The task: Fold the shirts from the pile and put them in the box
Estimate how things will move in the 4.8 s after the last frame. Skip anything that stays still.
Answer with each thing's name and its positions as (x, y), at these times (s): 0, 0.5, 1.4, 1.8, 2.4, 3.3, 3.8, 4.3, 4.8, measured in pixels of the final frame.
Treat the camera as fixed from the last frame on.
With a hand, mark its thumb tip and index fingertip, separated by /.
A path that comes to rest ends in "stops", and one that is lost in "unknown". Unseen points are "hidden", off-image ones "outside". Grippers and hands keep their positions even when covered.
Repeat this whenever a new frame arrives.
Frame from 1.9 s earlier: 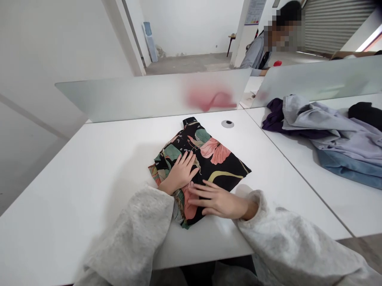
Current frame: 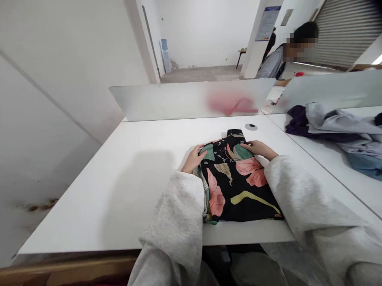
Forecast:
black floral shirt: (236, 176) (225, 179) (216, 206) hidden hidden outside outside outside hidden
left hand: (207, 151)/(207, 147) (191, 159)/(189, 153) (173, 189)/(172, 184) unknown
right hand: (240, 145)/(244, 149) (224, 141)/(225, 141) (209, 149)/(208, 146) unknown

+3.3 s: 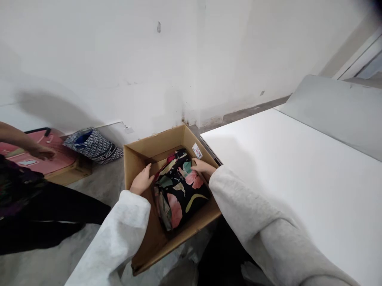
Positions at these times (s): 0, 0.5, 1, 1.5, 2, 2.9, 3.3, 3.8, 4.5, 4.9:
black floral shirt: (181, 189) (180, 188) (192, 195) hidden hidden hidden hidden hidden hidden hidden
left hand: (153, 175)/(150, 164) (156, 175)/(157, 176) (195, 173)/(192, 176) (276, 178)/(270, 179) outside unknown
right hand: (191, 166)/(189, 160) (192, 174)/(189, 174) (207, 165)/(203, 167) (302, 187)/(293, 185) outside unknown

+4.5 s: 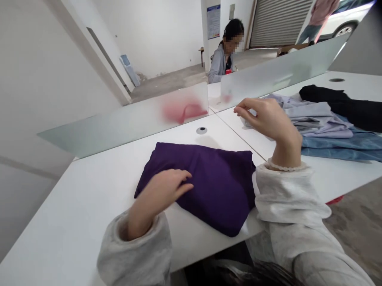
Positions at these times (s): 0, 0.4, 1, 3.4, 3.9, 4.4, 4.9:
purple button-up shirt: (203, 181) (195, 173) (162, 222) hidden (182, 210) (181, 198) (177, 185)
left hand: (193, 187)/(192, 181) (178, 167)/(179, 173) (58, 248)/(58, 224) unknown
right hand: (237, 110)/(236, 115) (253, 144)/(247, 148) (219, 211)/(207, 208) unknown

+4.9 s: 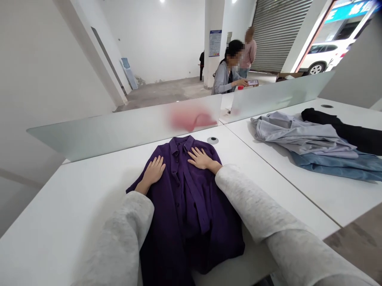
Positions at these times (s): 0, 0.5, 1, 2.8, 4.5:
purple button-up shirt: (186, 197) (183, 195) (178, 195) (188, 185) (185, 186)
left hand: (164, 166)/(163, 158) (162, 162)/(162, 157) (191, 200)/(194, 189) (193, 207)/(195, 207) (110, 222)/(111, 230)
right hand: (188, 160)/(188, 152) (188, 158)/(188, 151) (192, 154)/(194, 155) (381, 218)/(377, 207) (185, 218)/(176, 212)

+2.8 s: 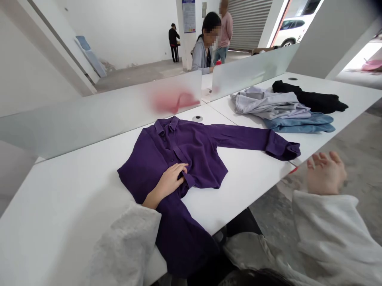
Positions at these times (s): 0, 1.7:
left hand: (185, 176)/(187, 176) (108, 196)/(110, 203)
right hand: (318, 152)/(315, 146) (179, 184)/(170, 182)

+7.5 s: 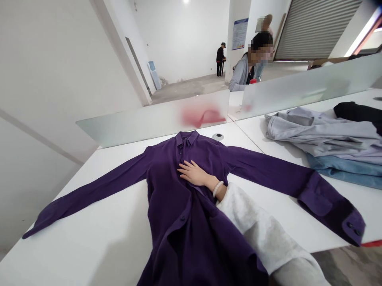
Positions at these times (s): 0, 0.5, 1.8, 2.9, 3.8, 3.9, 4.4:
purple button-up shirt: (188, 191) (186, 195) (171, 201) (175, 200) (176, 197) (176, 198) (178, 201)
right hand: (181, 176)/(178, 170) (182, 173)/(179, 170) (225, 158)/(224, 163) (218, 190)/(217, 178) (244, 234)/(243, 214) (246, 258)/(243, 233) (237, 278)/(244, 254)

